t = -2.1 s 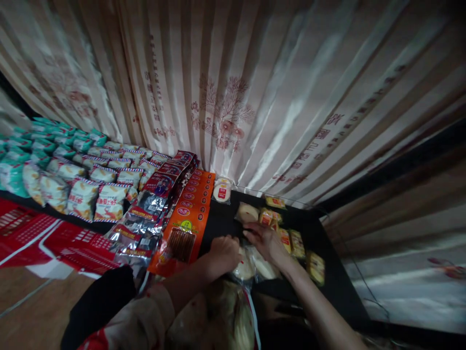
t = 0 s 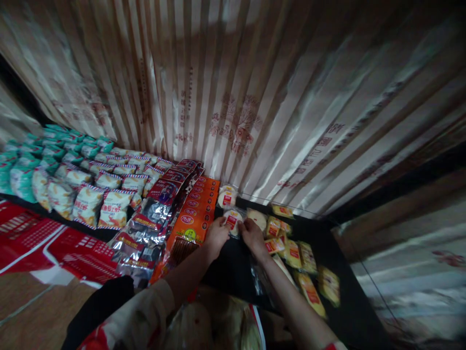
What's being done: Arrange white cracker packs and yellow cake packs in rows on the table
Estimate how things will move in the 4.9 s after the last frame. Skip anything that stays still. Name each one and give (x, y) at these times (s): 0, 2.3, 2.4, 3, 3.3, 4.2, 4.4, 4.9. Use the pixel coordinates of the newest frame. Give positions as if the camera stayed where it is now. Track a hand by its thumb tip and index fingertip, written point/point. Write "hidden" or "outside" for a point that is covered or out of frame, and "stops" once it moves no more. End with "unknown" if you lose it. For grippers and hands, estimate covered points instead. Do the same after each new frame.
round white cracker pack: (232, 223) (226, 206) (226, 206) (226, 206) (226, 206) hidden hidden hidden
round white cracker pack: hidden (247, 231) (244, 237) (232, 228) (228, 220) (226, 213) stops
round white cracker pack: (256, 219) (256, 219) (256, 219) (256, 219) (256, 219) (256, 219) (252, 214) (250, 229)
right hand: (241, 220)/(239, 225) (258, 223)/(255, 225) (252, 227)/(249, 229) (241, 224)/(240, 227) (238, 217)/(237, 218) (242, 212)/(241, 209) (248, 221)/(248, 214) (248, 232)/(246, 234)

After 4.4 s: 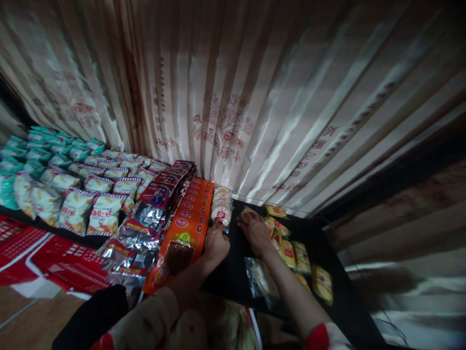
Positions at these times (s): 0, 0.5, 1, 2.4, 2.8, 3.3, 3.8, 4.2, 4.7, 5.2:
round white cracker pack: (247, 216) (243, 228) (237, 246) (221, 222) (221, 224) (219, 226) (219, 226) (219, 226) (219, 226) hidden
round white cracker pack: (258, 278) (258, 278) (258, 278) (258, 278) (258, 278) (260, 299) (265, 307) (246, 279) (225, 249) (220, 235)
left hand: (221, 236)/(225, 224) (223, 239)/(228, 231) (230, 246)/(232, 237) (221, 243)/(222, 231) (222, 245)/(222, 234) (245, 285)/(253, 278) (245, 286)/(251, 271) (236, 267)/(238, 260) (219, 255)/(217, 237) (220, 259)/(220, 239)
right hand: (243, 222)/(243, 216) (243, 233)/(242, 236) (236, 236)/(234, 240) (228, 221)/(229, 217) (231, 222)/(235, 212) (266, 304)/(261, 279) (289, 296)/(273, 271) (259, 270)/(255, 250) (235, 247)/(238, 244) (231, 233)/(231, 225)

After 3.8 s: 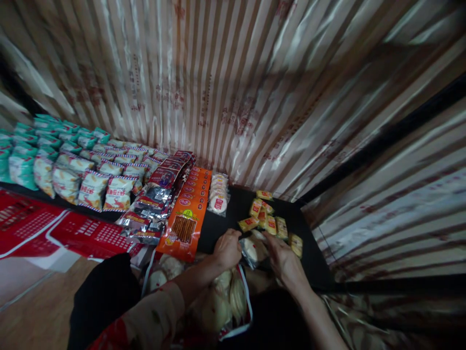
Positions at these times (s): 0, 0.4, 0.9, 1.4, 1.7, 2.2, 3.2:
round white cracker pack: (252, 250) (239, 232) (223, 217) (218, 210) stops
round white cracker pack: hidden (258, 244) (258, 244) (258, 244) (258, 244) (250, 237) (227, 242)
left hand: (237, 244)/(242, 235) (231, 231)/(233, 227) (218, 224)/(215, 211) (219, 227)/(218, 214) (218, 228)/(216, 213) (220, 232)/(222, 221) (217, 236)/(221, 232)
right hand: (270, 249)/(259, 233) (249, 229)/(246, 218) (230, 218)/(233, 217) (227, 209)/(227, 204) (225, 208)/(228, 202) (246, 227)/(244, 221) (234, 244)/(230, 243)

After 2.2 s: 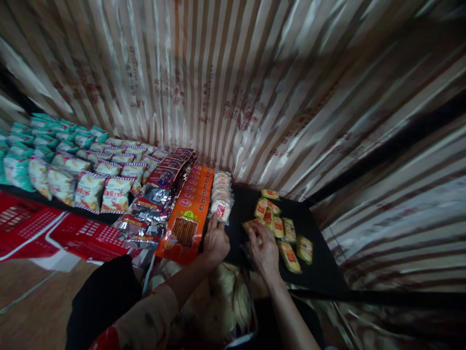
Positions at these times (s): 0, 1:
round white cracker pack: (256, 243) (230, 249)
left hand: (223, 236)/(225, 223) (220, 240)/(223, 236)
right hand: (251, 231)/(249, 224) (238, 250)/(233, 247)

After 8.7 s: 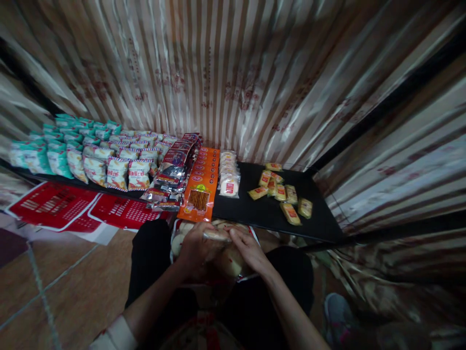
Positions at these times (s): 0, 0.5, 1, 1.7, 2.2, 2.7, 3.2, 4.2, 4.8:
round white cracker pack: (216, 234) (230, 216) (224, 195) (231, 197) (235, 196) (233, 192) (232, 192) (230, 190) (229, 189)
left hand: (209, 239)/(214, 232) (229, 219)/(225, 217) (229, 204)/(226, 202) (233, 199)/(226, 200) (231, 204)/(222, 197) (229, 213)/(233, 202) (230, 213)/(234, 204) (229, 213)/(233, 203) (231, 209)/(233, 195)
right hand: (230, 232)/(222, 232) (239, 224)/(237, 220) (236, 195)/(232, 190) (238, 200)/(231, 190) (241, 196)/(238, 194) (237, 192)/(236, 191) (236, 194)/(238, 187) (234, 192)/(239, 183) (237, 185)/(240, 179)

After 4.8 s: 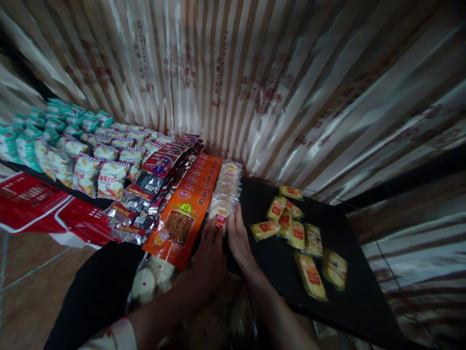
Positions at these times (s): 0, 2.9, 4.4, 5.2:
round white cracker pack: hidden hidden (183, 300) (178, 310)
left hand: (218, 249)/(224, 227) (182, 307)/(184, 287) (166, 325)/(178, 306) (164, 337)/(178, 318)
right hand: (233, 215)/(240, 204) (184, 306)/(178, 289) (184, 317)/(192, 288) (187, 315)/(194, 283)

